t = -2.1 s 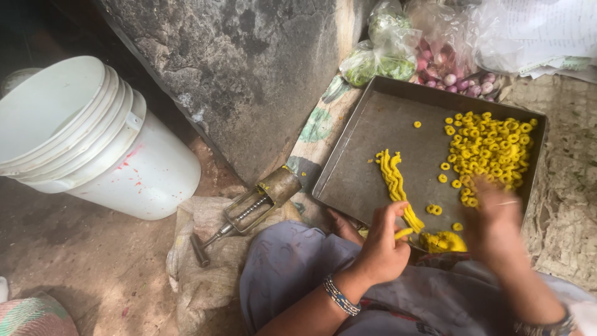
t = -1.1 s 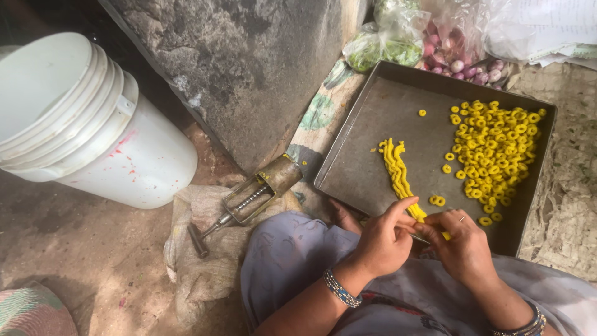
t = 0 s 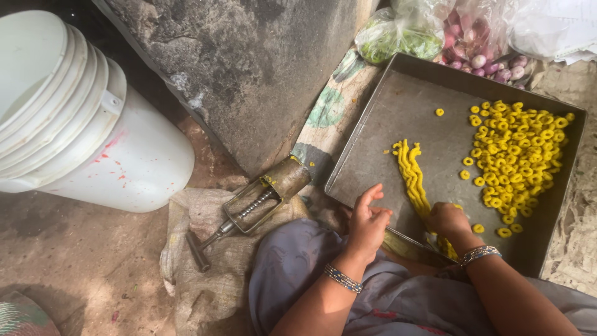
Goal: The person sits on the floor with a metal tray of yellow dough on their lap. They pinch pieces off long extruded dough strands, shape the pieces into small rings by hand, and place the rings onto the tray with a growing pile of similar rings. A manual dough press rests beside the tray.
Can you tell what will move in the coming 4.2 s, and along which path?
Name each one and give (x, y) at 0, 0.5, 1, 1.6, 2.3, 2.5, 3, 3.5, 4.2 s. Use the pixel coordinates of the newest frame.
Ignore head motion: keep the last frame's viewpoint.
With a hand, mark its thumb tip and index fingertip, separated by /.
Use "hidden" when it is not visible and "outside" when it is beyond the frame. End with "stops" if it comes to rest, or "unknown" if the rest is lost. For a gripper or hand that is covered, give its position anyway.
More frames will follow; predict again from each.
yellow dough strand: (422, 201) (451, 146) (441, 205) (452, 227) (436, 233) (436, 241) (429, 226) (443, 231) (439, 233)
left hand: (388, 213)/(381, 186) (388, 207)/(385, 181) (440, 210)/(432, 193) (446, 224)/(450, 212) (435, 247)/(442, 198) (439, 247)/(447, 204) (441, 230)/(441, 221) (440, 234)/(450, 226) (434, 250)/(449, 208)
right hand: (414, 210)/(423, 206) (462, 155)/(470, 147) (460, 217)/(462, 211) (462, 237)/(471, 224) (483, 222)/(487, 193) (453, 247)/(445, 233) (454, 235)/(456, 222) (457, 240)/(467, 227) (450, 253)/(440, 236)

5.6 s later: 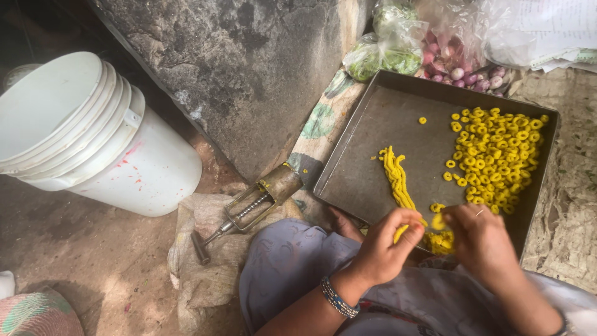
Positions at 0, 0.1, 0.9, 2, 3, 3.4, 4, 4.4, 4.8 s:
yellow dough strand: (400, 232) (402, 224) (404, 226) (412, 216) (414, 226) (402, 224) (408, 227) (417, 224) (417, 228)
left hand: (420, 229)/(420, 215) (409, 220)/(409, 200) (410, 228)/(408, 219) (414, 228)/(407, 201) (403, 223)/(410, 220) (415, 232)/(414, 223) (401, 235)/(412, 205) (409, 224)/(414, 217) (408, 228)/(412, 208)
right hand: (447, 218)/(447, 217) (480, 204)/(479, 184) (426, 237)/(428, 224) (419, 245)/(414, 226) (428, 238)/(435, 226) (440, 223)/(442, 218) (456, 217)/(457, 194) (427, 230)/(429, 224) (420, 239)/(428, 231)

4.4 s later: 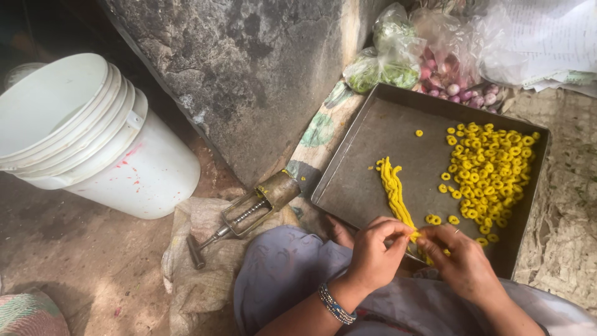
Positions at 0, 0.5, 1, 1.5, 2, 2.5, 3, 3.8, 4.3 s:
yellow dough strand: hidden hidden hidden (401, 210) (402, 208) (399, 204) (400, 206) (417, 236) (420, 260)
left hand: (405, 236)/(409, 229) (404, 239)/(408, 220) (373, 229)/(372, 207) (364, 227)/(367, 209) (362, 225)/(365, 210) (362, 225)/(365, 211) (362, 224)/(367, 211) (416, 243)/(410, 225) (423, 263)/(424, 248)
right hand: (422, 242)/(424, 236) (415, 250)/(423, 243) (460, 189)/(457, 167) (395, 214)/(407, 218) (390, 214)/(405, 216) (393, 212)/(401, 212) (397, 209)/(405, 209) (438, 248)/(439, 241) (436, 275)/(442, 263)

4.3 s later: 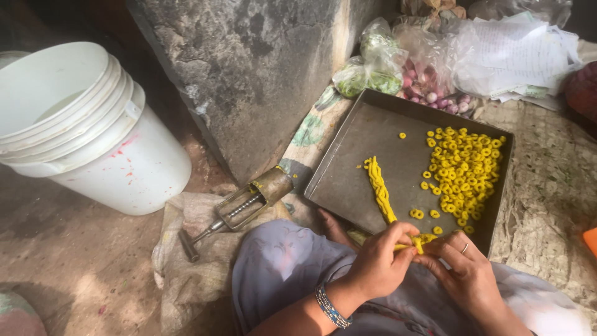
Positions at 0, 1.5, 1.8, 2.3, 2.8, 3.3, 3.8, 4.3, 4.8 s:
yellow dough strand: (409, 245) (402, 248) (410, 250) (403, 258) (396, 257) (399, 253) (410, 260) (398, 257) (399, 252)
left hand: (412, 247)/(412, 233) (401, 250)/(402, 242) (406, 254)/(410, 240) (401, 267)/(415, 249) (398, 264)/(401, 222) (405, 255)/(403, 240) (403, 266)/(412, 254) (391, 266)/(401, 225) (399, 256)/(400, 249)
right hand: (422, 260)/(428, 248) (429, 255)/(426, 256) (414, 269)/(421, 258) (429, 254)/(434, 247) (418, 264)/(408, 254) (422, 270)/(427, 259) (423, 266)/(434, 257) (422, 266)/(415, 238) (428, 258)/(423, 258)

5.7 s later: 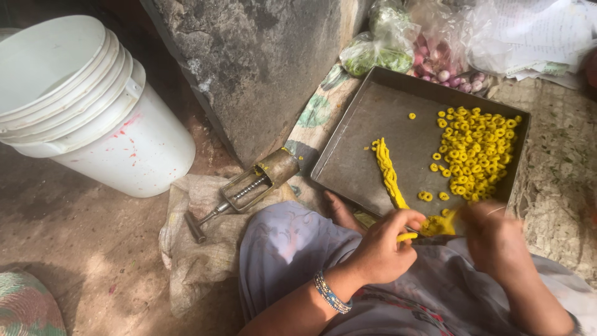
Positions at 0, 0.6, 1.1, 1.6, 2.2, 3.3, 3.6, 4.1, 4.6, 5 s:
yellow dough strand: (407, 237) (403, 227) (416, 234) (399, 232) (395, 226) hidden hidden hidden hidden hidden
yellow dough strand: hidden hidden hidden hidden hidden hidden (389, 185) (405, 141) (413, 191) (401, 194)
left hand: (409, 244)/(421, 217) (403, 228)/(404, 222) (406, 231)/(412, 223) (399, 240)/(412, 225) (393, 227)/(399, 220) (353, 213)/(356, 197) (353, 214)/(356, 197) (354, 211)/(354, 194) (412, 205)/(406, 180) (406, 194)/(407, 184)
right hand: (461, 222)/(458, 211) (426, 234)/(423, 237) (421, 245)/(428, 235) (452, 226)/(447, 218) (405, 232)/(406, 229) (400, 177)/(404, 174) (387, 196)/(392, 196) (409, 149)/(414, 142) (421, 195)/(416, 185) (421, 198)/(417, 193)

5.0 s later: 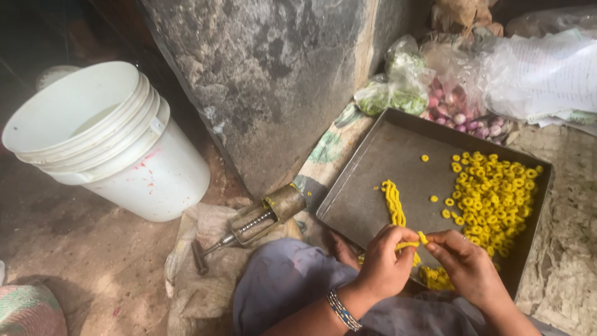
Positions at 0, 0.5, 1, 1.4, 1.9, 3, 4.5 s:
yellow dough strand: (409, 245) (409, 249) (395, 255) (402, 251) (408, 257) (400, 256) (400, 266)
left hand: (412, 246)/(413, 236) (410, 253)/(414, 240) (397, 269)/(399, 225) (401, 254)/(396, 236) (401, 256)/(403, 246) (404, 261)/(399, 238) (403, 274)/(405, 241)
right hand: (430, 250)/(427, 243) (428, 255)/(436, 245) (450, 253)/(454, 222) (422, 260)/(421, 254) (415, 273)/(418, 263) (429, 265)/(427, 259) (418, 273)/(414, 262)

